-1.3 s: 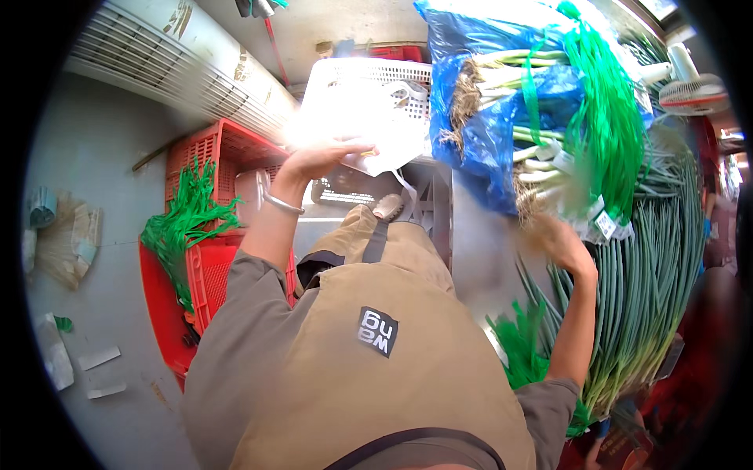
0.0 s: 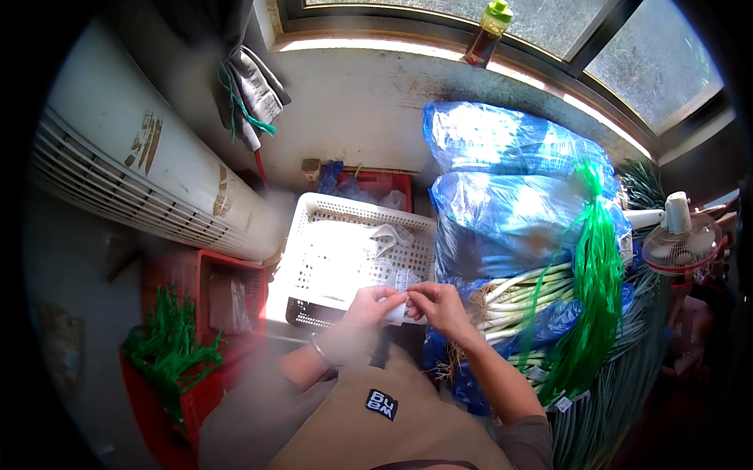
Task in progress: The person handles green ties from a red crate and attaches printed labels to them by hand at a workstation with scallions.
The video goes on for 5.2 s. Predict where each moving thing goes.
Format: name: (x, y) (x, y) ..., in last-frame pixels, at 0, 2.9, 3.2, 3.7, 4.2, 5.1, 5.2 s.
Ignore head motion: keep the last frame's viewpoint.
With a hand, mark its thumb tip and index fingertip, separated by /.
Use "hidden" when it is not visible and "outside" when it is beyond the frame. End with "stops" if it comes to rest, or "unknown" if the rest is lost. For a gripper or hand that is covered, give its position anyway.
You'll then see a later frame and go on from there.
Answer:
strip of white printed labels: (398, 300) (384, 422) (373, 453) outside outside outside outside
tied bundle of green ties: (591, 282) hidden outside outside outside outside outside
left hand: (400, 297)/(404, 302) (416, 424)/(418, 420) outside outside outside outside outside

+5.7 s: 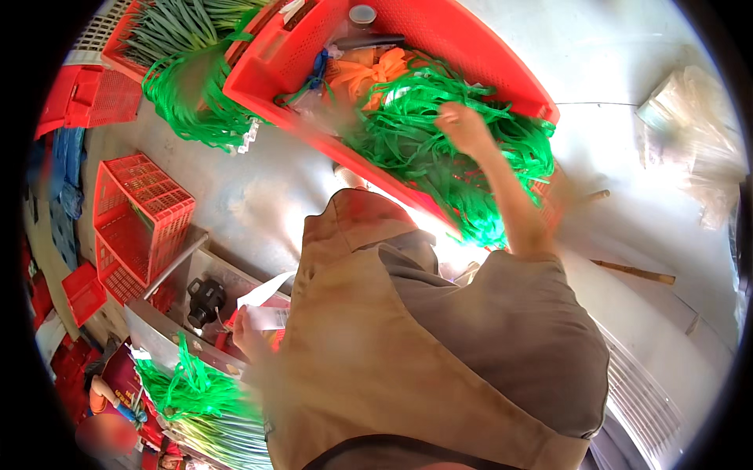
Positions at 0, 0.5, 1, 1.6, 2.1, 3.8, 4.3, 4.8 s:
strip of white printed labels: (264, 305) (257, 301) (259, 300) (271, 307) (279, 320) (295, 334) (299, 349) (308, 379)
bundle of green ties with white tags: (429, 123) (429, 123) (429, 123) (429, 123) (458, 125) hidden hidden (158, 351)
left hand: (245, 312)/(243, 305) (239, 305)/(239, 298) (245, 308)/(243, 304) (263, 323)/(261, 319) (266, 334)/(264, 327) (274, 344)/(273, 336) (283, 360)/(281, 352) (291, 386)/(289, 379)
right hand: (440, 121)/(448, 108) (493, 137)/(496, 128) (506, 106)/(509, 113) (485, 107)/(476, 115) (481, 96)/(479, 89) unknown

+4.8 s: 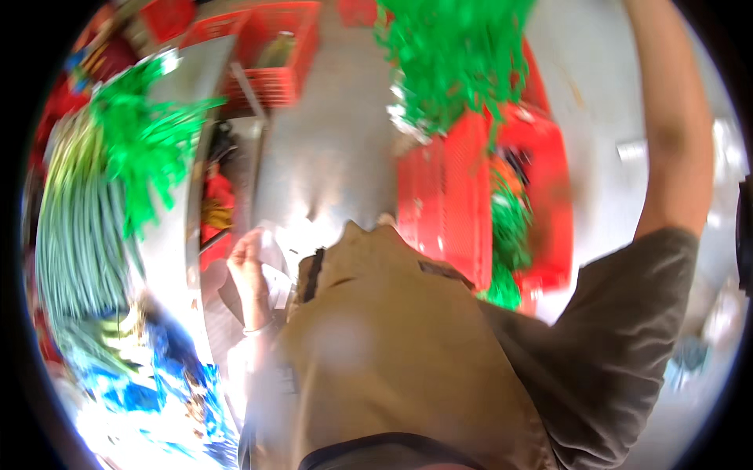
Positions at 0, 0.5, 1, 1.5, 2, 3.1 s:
strip of white printed labels: (271, 253) (246, 203) (280, 334) (205, 116) (269, 216) (241, 208)
bundle of green ties with white tags: (459, 53) (301, 141) (220, 215) (251, 189) (241, 161) (202, 157)
left hand: (252, 235)/(257, 230) (254, 213)/(260, 192) (218, 198)/(215, 178) (242, 147)/(226, 139) (231, 107)/(225, 106) (158, 29)/(151, 33)
right hand: outside (245, 114)/(249, 117) (238, 203)/(220, 189) (265, 175)/(228, 178) (267, 151)/(231, 160) (232, 172)/(218, 179)

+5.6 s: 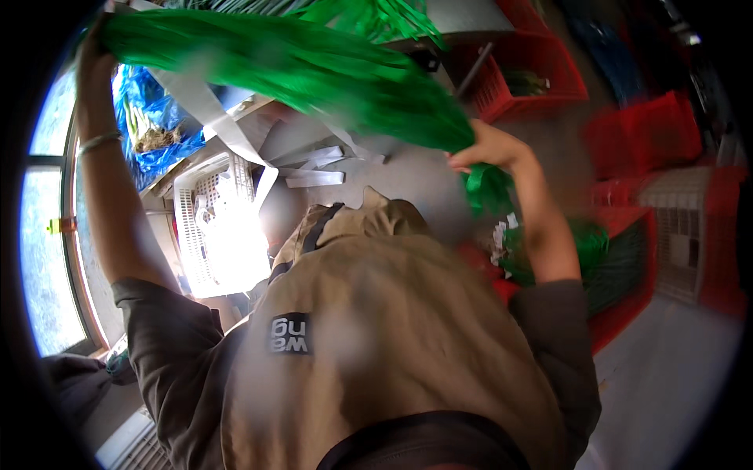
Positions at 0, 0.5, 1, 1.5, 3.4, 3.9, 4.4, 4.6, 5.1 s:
strip of white printed labels: hidden (263, 151) (230, 170) (240, 173) (190, 167) (182, 175) (185, 150) (186, 115) (199, 82)
bundle of green ties with white tags: (312, 73) (555, 70) (540, 88) (493, 147) hidden hidden (251, 1) (237, 18) (235, 19)
right hand: (461, 165)/(457, 155) (616, 107)/(619, 91) (566, 110)/(571, 100) (524, 150)/(523, 144) unknown

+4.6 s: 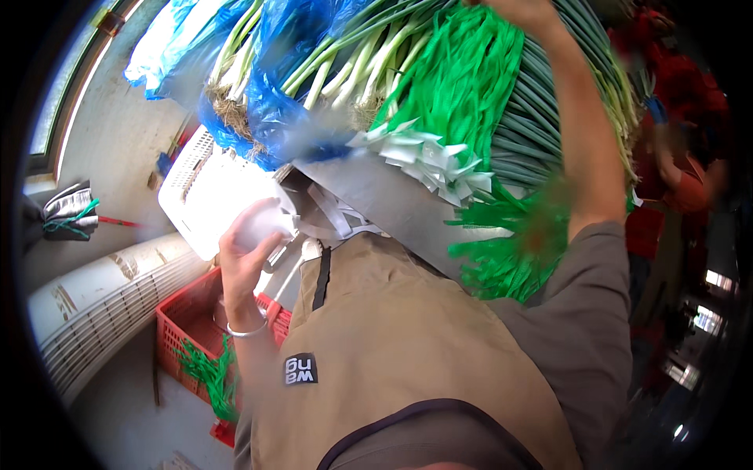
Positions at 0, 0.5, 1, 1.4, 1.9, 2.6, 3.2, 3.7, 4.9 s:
strip of white printed labels: (273, 221) (319, 219) (339, 239) (366, 236) (413, 217) (414, 204) (434, 198) (415, 206) (414, 199)
single green tie with tag: hidden hidden hidden hidden (506, 141) (506, 141) (483, 136) (544, 91) (596, 107)
left hand: (280, 234)/(273, 202) (311, 195)/(306, 155) (326, 219)/(344, 216) (361, 230)/(373, 220) (408, 190)/(421, 196) (398, 168)/(411, 171) (430, 192)/(432, 177) (412, 191)/(418, 183) (404, 173)/(410, 173)
right hand: outside (334, 270)/(324, 263) (359, 245)/(363, 225) (387, 244)/(387, 230) (434, 221)/(437, 207) (454, 205)/(458, 200) (504, 164)/(504, 166) (605, 120)/(605, 105) (504, 173)/(502, 174)

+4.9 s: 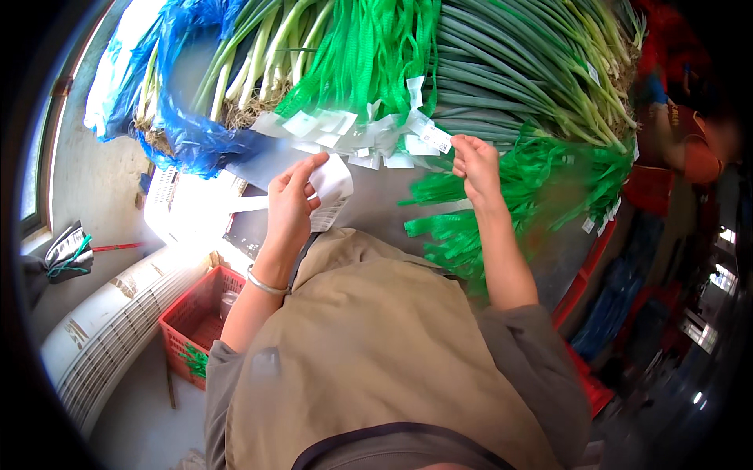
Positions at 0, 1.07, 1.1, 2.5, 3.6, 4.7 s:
strip of white printed labels: (329, 188) (312, 201) (312, 204) (314, 204) (321, 183) (309, 206)
single green tie with tag: (428, 82) (470, 65) stops
single green tie with tag: hidden hidden hidden (521, 47) (558, 44) hidden
single green tie with tag: hidden hidden hidden hidden (391, 106) (476, 31)
left hand: (309, 162)/(324, 158) (298, 184)/(316, 178) (299, 183)/(316, 178) (307, 194)/(318, 185) (301, 166)/(311, 159) (289, 193)/(300, 178)
right hand: (452, 139)/(450, 140) (337, 210)/(331, 197) (339, 211)/(334, 198) (573, 110)/(591, 94) (413, 158)/(414, 159) (346, 205)/(338, 187)

